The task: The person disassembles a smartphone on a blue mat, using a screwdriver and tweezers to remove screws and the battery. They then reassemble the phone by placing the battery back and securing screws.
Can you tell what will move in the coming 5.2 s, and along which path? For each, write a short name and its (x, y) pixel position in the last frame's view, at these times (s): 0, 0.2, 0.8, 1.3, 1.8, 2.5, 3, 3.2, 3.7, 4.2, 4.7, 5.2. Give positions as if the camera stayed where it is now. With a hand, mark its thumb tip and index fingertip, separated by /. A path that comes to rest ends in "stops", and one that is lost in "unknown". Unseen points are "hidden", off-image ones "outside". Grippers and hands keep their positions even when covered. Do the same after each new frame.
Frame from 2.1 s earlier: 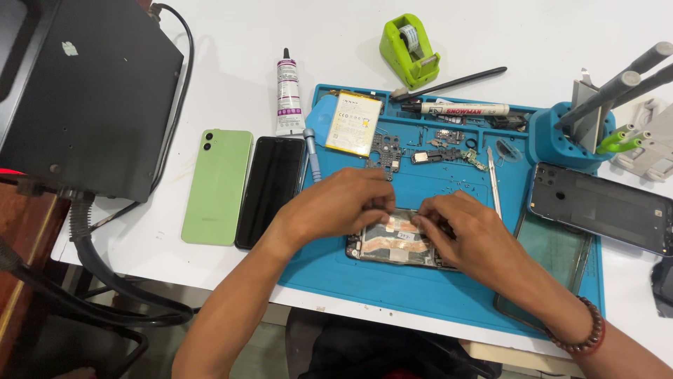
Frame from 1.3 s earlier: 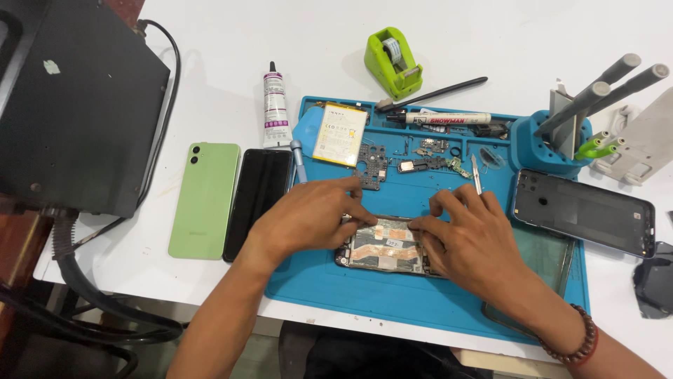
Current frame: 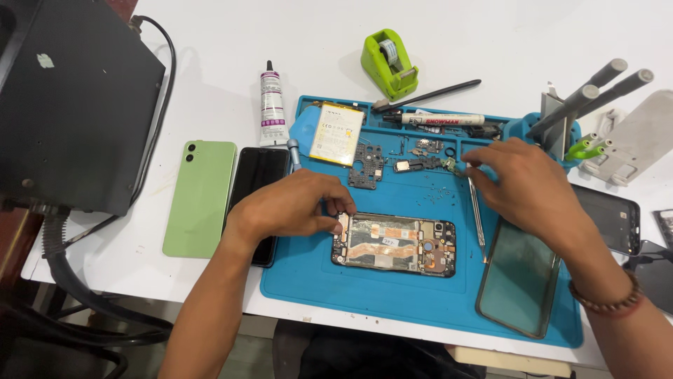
black loudspeaker module: (417, 164) (417, 164) (401, 163) (345, 225) (338, 236) (339, 238) (340, 239) (339, 239) (340, 238) (339, 239) (340, 240) (334, 240)
left hand: (336, 230)/(352, 210) (338, 232)/(353, 213) (361, 173)/(364, 144) (343, 218)/(351, 202) (334, 225)/(340, 209) (336, 229)/(341, 211) (338, 228)/(342, 210) (337, 224)/(341, 210) (334, 221)/(341, 210) (332, 221)/(343, 209) (334, 220)/(340, 213) (336, 225)/(338, 214)
right hand: (468, 173)/(467, 158) (454, 172)/(450, 159) (415, 170)/(410, 161) (376, 275)/(374, 211) (371, 282)/(374, 214) (372, 283)/(375, 217) (370, 278)/(374, 216) (371, 277)/(374, 216) (369, 275)/(373, 215) (371, 276)/(374, 216) (373, 274)/(350, 229) (368, 275)/(333, 254)

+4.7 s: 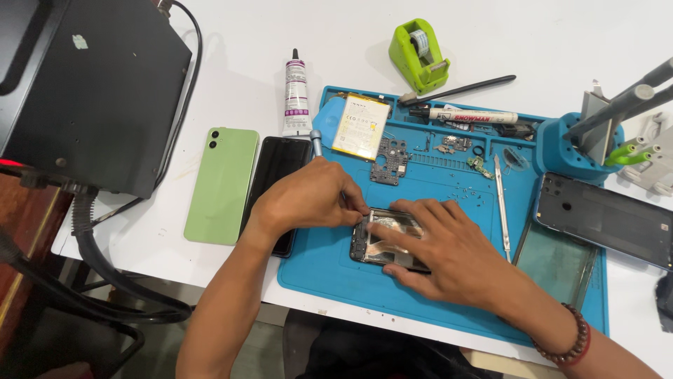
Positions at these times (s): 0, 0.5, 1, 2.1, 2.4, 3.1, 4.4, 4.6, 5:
blue-gray precision screwdriver: (318, 147) (318, 147) (319, 176) (360, 145) (360, 167) (377, 180) (391, 197) (388, 203) (386, 194)
left hand: (354, 216)/(360, 209) (356, 221)/(358, 210) (326, 144)/(314, 141) (361, 146)/(358, 102) (366, 191)/(361, 179) (366, 217)/(360, 196) (359, 244)/(376, 196) (360, 252)/(373, 204) (363, 254)/(378, 195)
right hand: (391, 274)/(370, 227) (386, 274)/(352, 251) (390, 281)/(346, 255) (398, 273)/(367, 230) (395, 272)/(366, 235) (398, 281)/(355, 255) (391, 278)/(365, 260) (396, 278)/(367, 261) (389, 273)/(379, 217)

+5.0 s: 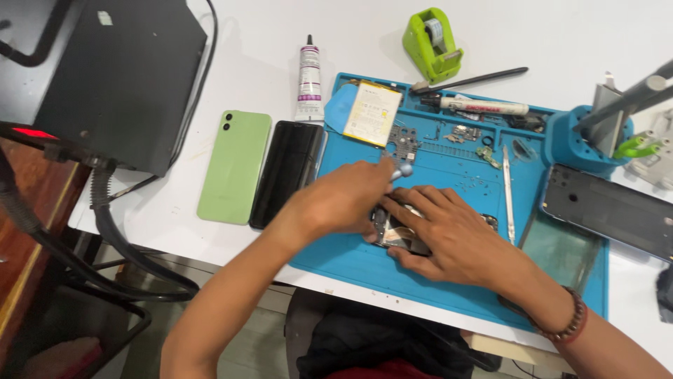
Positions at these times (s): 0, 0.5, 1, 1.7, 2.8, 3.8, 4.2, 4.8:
blue-gray precision screwdriver: (397, 174) (397, 107) (384, 101) (384, 142) (398, 156) (375, 181) (383, 201) (378, 190)
left hand: (371, 235)/(388, 179) (395, 114)/(411, 115) (395, 108)/(389, 80) (394, 156)/(369, 104) (401, 180)/(403, 121) (375, 204)/(388, 158) (375, 213)/(395, 178) (387, 222)/(384, 166)
right hand: (396, 254)/(388, 200) (465, 185)/(465, 177) (456, 183)/(467, 175) (429, 198)/(431, 171) (412, 208)/(414, 184) (438, 184)/(435, 159) (465, 198)/(463, 187) (437, 198)/(439, 191)

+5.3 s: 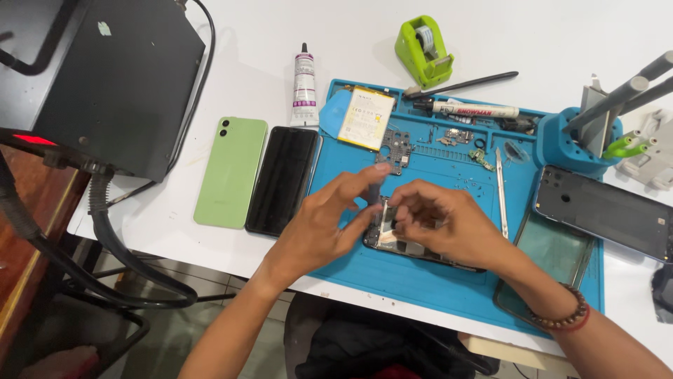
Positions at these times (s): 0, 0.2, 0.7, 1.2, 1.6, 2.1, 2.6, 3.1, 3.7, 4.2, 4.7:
blue-gray precision screwdriver: (374, 193) (372, 187) (347, 172) (354, 173) (369, 180) (383, 189) (383, 192) (384, 193) (388, 191) (386, 189) (369, 177)
left hand: (381, 212)/(386, 160) (380, 215)/(380, 159) (367, 193)/(318, 137) (371, 195)/(331, 138) (375, 203)/(367, 151) (378, 210)/(393, 160) (391, 221)/(390, 170) (383, 216)/(393, 167) (397, 218)/(400, 164) (389, 214)/(396, 162) (387, 203)/(349, 142)
right hand: (399, 230)/(392, 209) (399, 222)/(391, 196) (394, 214)/(394, 192) (397, 211)/(397, 191) (395, 214)/(389, 189) (401, 220)/(393, 187) (484, 157)/(483, 143) (464, 198)/(469, 192) (432, 211)/(430, 196) (408, 225)/(401, 197) (405, 219)/(405, 192)

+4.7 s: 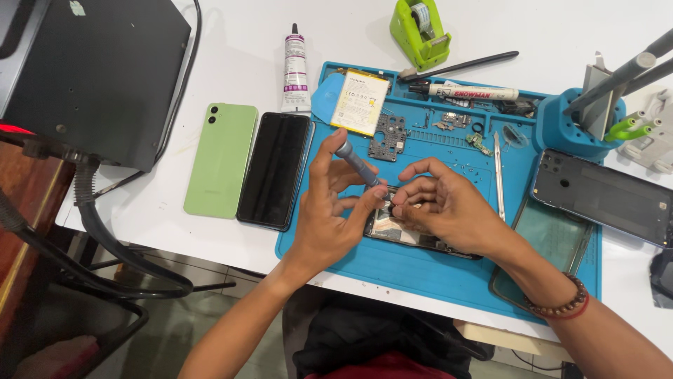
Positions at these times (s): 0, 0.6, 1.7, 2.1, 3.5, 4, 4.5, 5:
blue-gray precision screwdriver: (362, 168) (370, 175) (358, 204) (364, 213) (333, 176) (346, 173) (359, 173) (379, 155)
tiny screw: hidden hidden hidden hidden (389, 215) (389, 205) (390, 201) hidden
left hand: (380, 194)/(340, 132) (382, 200)/(355, 137) (356, 228)/(363, 178) (360, 236)/(372, 189) (354, 196)/(300, 141) (367, 194)/(316, 138) (370, 198)/(333, 138) (382, 178)/(385, 124)
right hand: (400, 211)/(400, 183) (399, 212)/(397, 183) (395, 224)/(378, 189) (450, 175)/(448, 164) (397, 222)/(387, 197) (396, 212)/(394, 185) (400, 206)/(399, 181) (396, 196)/(393, 170)

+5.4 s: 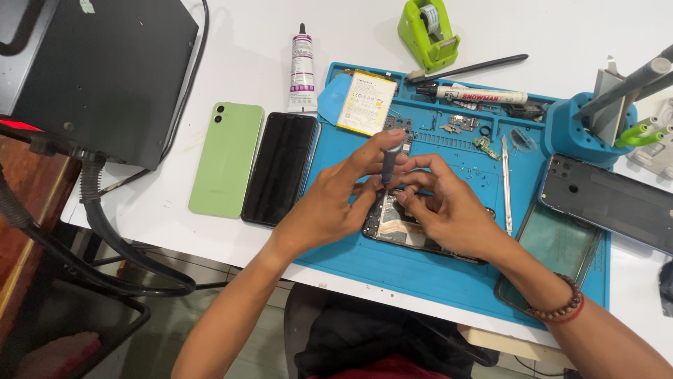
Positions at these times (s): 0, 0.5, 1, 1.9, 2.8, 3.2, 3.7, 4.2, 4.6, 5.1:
blue-gray precision screwdriver: (388, 166) (387, 166) (390, 163) (361, 145) (382, 161) (372, 161) (369, 159) (374, 158) (381, 164) (377, 156)
tiny screw: hidden hidden hidden (422, 199) (405, 195) hidden hidden hidden hidden hidden
left hand: (379, 188)/(401, 129) (391, 196)/(394, 140) (394, 186)/(404, 131) (378, 167)/(331, 104) (390, 189)/(367, 123) (377, 186)/(375, 131) (372, 182)/(371, 129) (384, 180)/(384, 121) (389, 184)/(394, 136) (385, 180)/(389, 119)
right hand: (402, 200)/(398, 171) (485, 145)/(488, 134) (463, 172)/(468, 167) (422, 200)/(416, 180) (406, 202)/(405, 172) (402, 202)/(386, 161) (403, 198)/(390, 165) (411, 196)/(410, 155) (432, 177)/(437, 137) (454, 159)/(459, 128)

